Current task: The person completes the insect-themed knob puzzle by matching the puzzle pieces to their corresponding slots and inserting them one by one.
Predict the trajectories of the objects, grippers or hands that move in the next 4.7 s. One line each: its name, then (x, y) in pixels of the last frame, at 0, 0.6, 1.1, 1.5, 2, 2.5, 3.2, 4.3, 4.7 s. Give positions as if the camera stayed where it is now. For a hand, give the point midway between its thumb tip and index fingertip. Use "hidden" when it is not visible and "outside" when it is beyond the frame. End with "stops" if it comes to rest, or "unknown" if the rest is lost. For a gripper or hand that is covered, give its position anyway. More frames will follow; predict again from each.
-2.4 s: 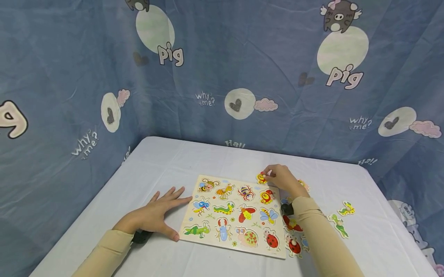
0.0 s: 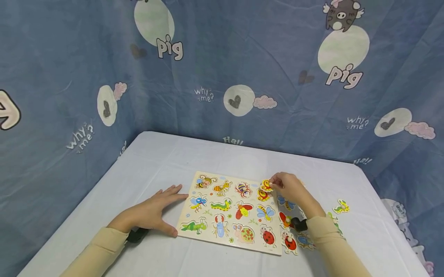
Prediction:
yellow and red bug puzzle piece: (266, 185) (264, 192) stops
right hand: (263, 185) (261, 192) (259, 193) (258, 193) (258, 193) (262, 191) (286, 194) (300, 212) (302, 212)

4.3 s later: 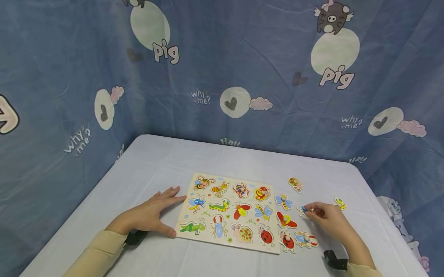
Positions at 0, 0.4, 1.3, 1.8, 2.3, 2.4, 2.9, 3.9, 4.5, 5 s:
blue dragonfly puzzle piece: (305, 211) (305, 212) (307, 214) (307, 213) (306, 212) (306, 212) (302, 207) (268, 198) (245, 195) (237, 195)
right hand: (297, 211) (299, 211) (302, 213) (302, 213) (301, 213) (301, 212) (295, 207) (264, 198) (242, 194) (233, 194)

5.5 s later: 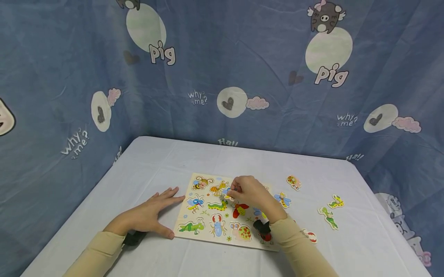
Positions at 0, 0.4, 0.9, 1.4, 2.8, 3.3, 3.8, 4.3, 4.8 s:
blue dragonfly puzzle piece: (226, 194) (220, 195) (213, 197) (205, 200) (194, 204) stops
right hand: (224, 193) (216, 193) (209, 195) (201, 199) (189, 205) (188, 206) (188, 206) (191, 199) (209, 194)

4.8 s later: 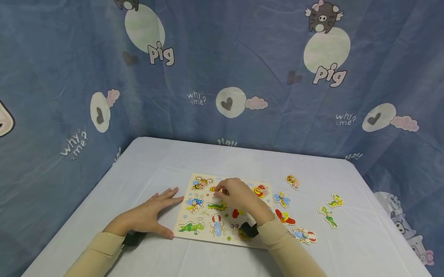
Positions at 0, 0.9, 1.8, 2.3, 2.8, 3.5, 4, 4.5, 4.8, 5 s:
right hand: (208, 194) (258, 190) (310, 190) (323, 196) (327, 198) stops

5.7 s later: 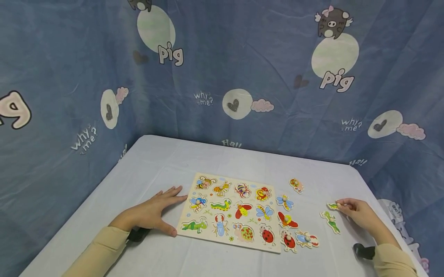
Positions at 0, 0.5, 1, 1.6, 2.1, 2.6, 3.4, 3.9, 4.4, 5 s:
green caterpillar puzzle piece: (334, 206) (327, 201) (316, 195) (303, 193) (294, 192) (285, 192) (272, 193) (264, 194) (258, 195) (248, 196)
right hand: (329, 203) (321, 198) (309, 194) (298, 192) (289, 192) (281, 191) (268, 192) (261, 192) (254, 194) (244, 195)

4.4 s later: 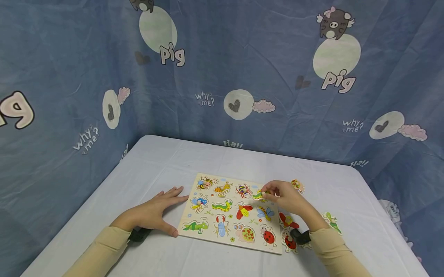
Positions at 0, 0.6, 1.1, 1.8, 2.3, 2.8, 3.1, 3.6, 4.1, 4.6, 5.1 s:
green caterpillar puzzle piece: (259, 195) (249, 197) (240, 199) (227, 203) (220, 205) stops
right hand: (255, 194) (246, 196) (236, 197) (223, 202) (217, 204) stops

